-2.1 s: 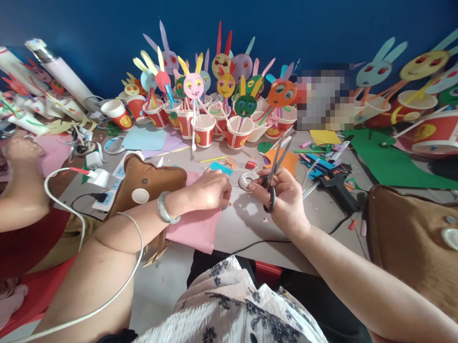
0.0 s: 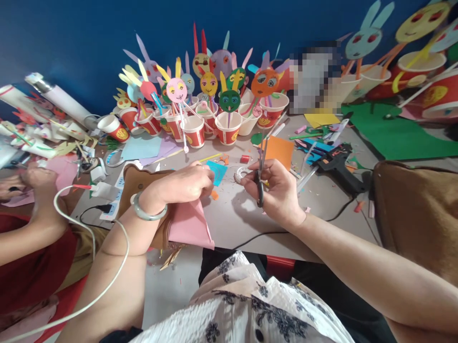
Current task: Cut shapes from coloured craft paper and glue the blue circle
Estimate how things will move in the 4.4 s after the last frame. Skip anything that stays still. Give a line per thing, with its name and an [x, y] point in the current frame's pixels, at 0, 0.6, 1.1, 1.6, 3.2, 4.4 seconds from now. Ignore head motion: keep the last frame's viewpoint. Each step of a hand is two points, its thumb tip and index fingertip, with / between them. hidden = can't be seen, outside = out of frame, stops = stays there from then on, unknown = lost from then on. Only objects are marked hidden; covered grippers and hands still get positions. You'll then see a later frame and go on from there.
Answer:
black-handled scissors: [260, 174] [259, 173] [258, 173] [256, 176] [252, 178] [251, 177]
left hand: [199, 186]/[202, 198] [190, 196]/[189, 207] [186, 198]/[186, 207] [191, 194]/[190, 199] [193, 197]/[191, 200] [202, 196]/[200, 199]

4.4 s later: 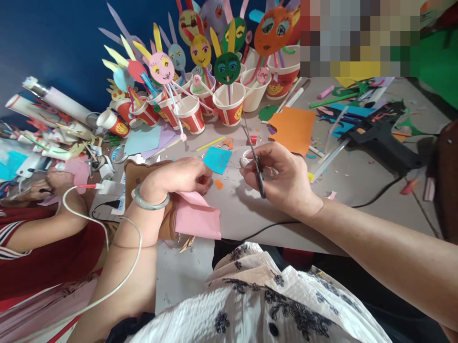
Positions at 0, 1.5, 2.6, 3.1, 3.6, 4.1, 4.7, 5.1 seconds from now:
black-handled scissors: [256, 162] [226, 210] [248, 167] stops
pink paper sheet: [197, 215] [196, 214] [179, 213] [175, 214] [195, 201] [197, 202] stops
left hand: [204, 187]/[203, 190] [205, 179]/[205, 184] [167, 211]/[167, 213] [159, 211]/[159, 209] [197, 175]/[194, 171] unknown
right hand: [247, 171]/[249, 163] [236, 199]/[227, 199] [243, 172]/[244, 166] stops

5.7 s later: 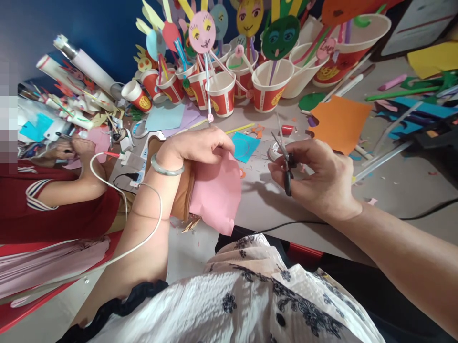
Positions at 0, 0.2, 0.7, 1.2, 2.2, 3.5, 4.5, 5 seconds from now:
black-handled scissors: [286, 158] [285, 157] [285, 157] [290, 153] [292, 153] [287, 155] [275, 165] [262, 175]
left hand: [221, 159]/[224, 163] [214, 173]/[208, 175] [204, 179]/[196, 182] [221, 170]/[222, 175] [239, 161]/[218, 167] [234, 178]/[230, 175] [229, 174]/[236, 177] [224, 175]/[221, 181]
right hand: [275, 164]/[280, 158] [276, 164]/[280, 158] [276, 163]/[281, 158] [281, 159]/[285, 154] [279, 160]/[286, 151] [279, 160]/[281, 155] [274, 168]/[273, 162] [270, 178]/[264, 172]

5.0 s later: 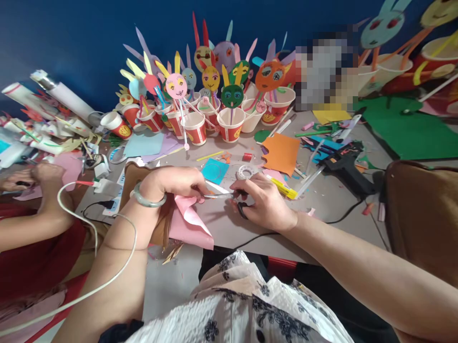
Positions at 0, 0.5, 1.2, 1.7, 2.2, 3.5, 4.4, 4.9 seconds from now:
black-handled scissors: [230, 195] [240, 183] [284, 150] [277, 145] [275, 149] [267, 156] [264, 158] [271, 161]
bright blue paper square: [215, 171] [215, 171] [215, 171] [215, 171] [215, 169] hidden [220, 155] [238, 164]
left hand: [200, 197]/[197, 202] [197, 201]/[189, 202] [207, 188]/[199, 190] [209, 175]/[205, 166] [206, 173]/[203, 169] unknown
right hand: [237, 197]/[231, 193] [240, 187]/[238, 183] [269, 154]/[278, 145] [268, 154]/[274, 144] [266, 156]/[271, 148] [260, 161]/[262, 155] [258, 164]/[261, 156] [245, 171]/[259, 157]

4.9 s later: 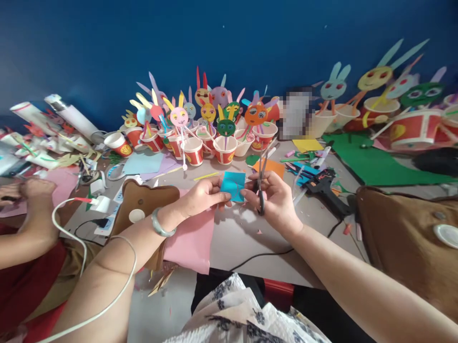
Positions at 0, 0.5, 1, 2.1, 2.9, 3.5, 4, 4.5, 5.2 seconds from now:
black-handled scissors: [260, 184] [261, 181] [259, 182] [241, 200] [244, 199] stops
bright blue paper square: [233, 186] [230, 185] [228, 184] [216, 169] [222, 175] stops
left hand: [238, 196]/[232, 191] [234, 192]/[231, 187] [234, 187]/[228, 197] [222, 175]/[221, 184] [228, 182]/[228, 193] stops
right hand: [239, 192]/[250, 180] [241, 192]/[250, 181] [239, 192]/[250, 181] [225, 208]/[232, 197] [227, 208]/[234, 200] [228, 207]/[236, 201] stops

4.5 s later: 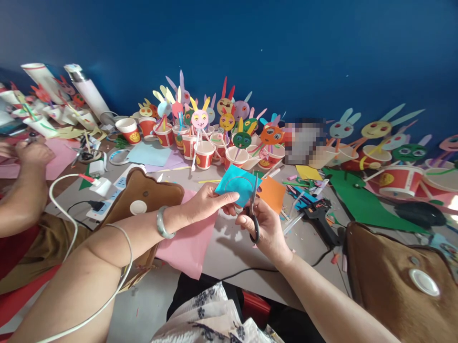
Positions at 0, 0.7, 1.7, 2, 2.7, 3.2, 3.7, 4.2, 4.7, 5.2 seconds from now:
left hand: [245, 193]/[239, 202] [245, 193]/[239, 203] [243, 192]/[235, 203] [241, 193]/[234, 204] [244, 197]/[235, 207] [242, 197]/[233, 207] [240, 195]/[230, 205] [239, 193]/[226, 206] stops

